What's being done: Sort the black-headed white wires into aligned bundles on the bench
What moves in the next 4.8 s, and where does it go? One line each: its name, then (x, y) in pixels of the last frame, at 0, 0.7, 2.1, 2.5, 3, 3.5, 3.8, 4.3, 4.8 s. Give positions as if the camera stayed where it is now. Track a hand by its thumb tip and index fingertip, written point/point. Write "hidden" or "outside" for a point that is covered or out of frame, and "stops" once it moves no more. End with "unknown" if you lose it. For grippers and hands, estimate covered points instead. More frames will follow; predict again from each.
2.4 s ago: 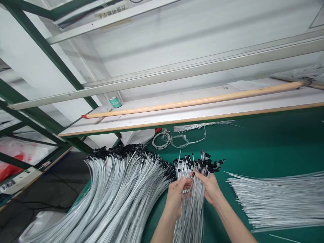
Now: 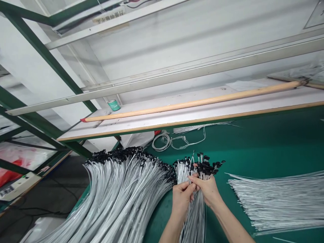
bundle of black-headed white wires: (199, 201) (216, 209) (181, 194) (179, 192) (183, 191) (188, 194) (186, 192) stops
left hand: (196, 182)/(198, 191) (195, 181)/(193, 189) (194, 186)/(190, 185) (191, 184)/(187, 185) (193, 182)/(191, 186) (198, 184)/(195, 185) (197, 184)/(193, 187) stops
right hand: (189, 176)/(193, 171) (215, 180)/(217, 181) (197, 175)/(193, 164) (196, 179)/(199, 180) (207, 179)/(213, 188) (202, 174)/(203, 181) (200, 175)/(199, 174) (206, 178)/(208, 184) (205, 179)/(202, 178)

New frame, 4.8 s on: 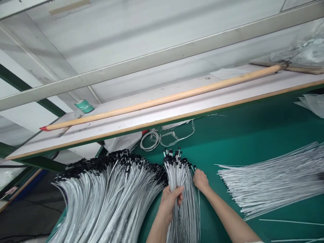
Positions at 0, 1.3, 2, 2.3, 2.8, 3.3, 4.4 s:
right hand: (195, 175)/(193, 175) (196, 176)/(196, 182) (191, 174)/(190, 174) (192, 183)/(191, 184) (196, 178)/(196, 181) (184, 179)/(182, 182) (196, 178)/(198, 184)

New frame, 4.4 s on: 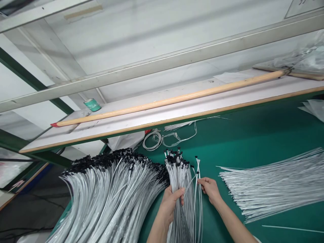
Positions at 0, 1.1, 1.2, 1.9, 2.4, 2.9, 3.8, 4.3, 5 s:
left hand: (186, 187)/(183, 190) (190, 191)/(187, 186) (189, 190)/(186, 187) (185, 192)/(182, 191) (188, 188)/(185, 186) (186, 188)/(181, 188) (186, 189)/(182, 189) (191, 193)/(187, 187) (186, 189)/(184, 191)
right hand: (198, 178)/(200, 184) (186, 182)/(187, 190) (187, 181)/(186, 185) (191, 172)/(195, 178) (188, 170)/(188, 173) (195, 184)/(194, 185) (196, 177)/(195, 180) (186, 176)/(188, 182) (195, 176)/(196, 182)

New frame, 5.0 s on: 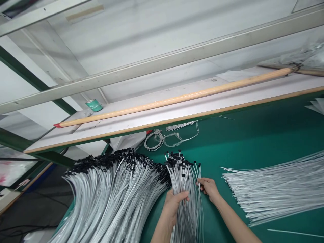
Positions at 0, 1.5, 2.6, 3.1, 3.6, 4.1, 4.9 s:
bundle of black-headed white wires: (178, 196) (180, 196) (180, 197) (182, 195) (179, 196) (180, 196) (190, 198)
left hand: (189, 190)/(186, 192) (190, 189)/(188, 191) (189, 189)/(187, 192) (196, 197)/(191, 188) (190, 189)/(187, 191) (189, 189)/(187, 190) (204, 203)/(198, 186)
right hand: (198, 177)/(198, 183) (199, 177)/(198, 182) (207, 180)/(209, 174) (188, 181)/(186, 178) (192, 178)/(191, 176) (195, 174)/(196, 177) (183, 188)/(184, 176)

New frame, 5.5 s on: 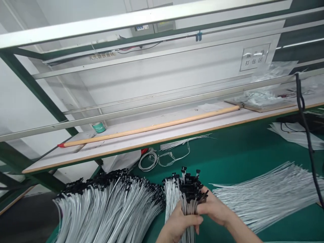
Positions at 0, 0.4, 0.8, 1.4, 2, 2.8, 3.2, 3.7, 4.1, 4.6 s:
bundle of black-headed white wires: (190, 209) (194, 218) (197, 225) (203, 236) outside outside hidden hidden hidden hidden
left hand: (203, 218)/(199, 204) (210, 223)/(202, 210) (215, 232)/(208, 215) (221, 238)/(215, 219) (212, 224)/(206, 219) outside unknown
right hand: (195, 206)/(183, 181) (192, 190)/(180, 169) (194, 196)/(180, 169) (192, 181)/(184, 182) outside outside unknown

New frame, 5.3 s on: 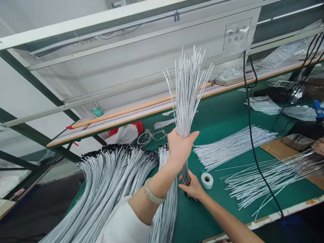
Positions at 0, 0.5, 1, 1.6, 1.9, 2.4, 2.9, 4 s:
bundle of black-headed white wires: (183, 135) (183, 135) (174, 154) (163, 160) (163, 155) (155, 151) (144, 152) (143, 165)
left hand: (199, 132)/(191, 133) (198, 138)/(190, 131) (165, 158)/(180, 148) (143, 169)/(169, 145) (171, 150)/(172, 149) (168, 142)/(168, 151) (165, 141)/(160, 144) (166, 162)/(159, 149)
right hand: (181, 184)/(180, 176) (183, 182)/(183, 182) (184, 191)/(184, 192) (181, 210)/(182, 211) (187, 207)/(183, 205) (190, 198)/(194, 172) (191, 181)/(187, 174) (188, 193)/(193, 170)

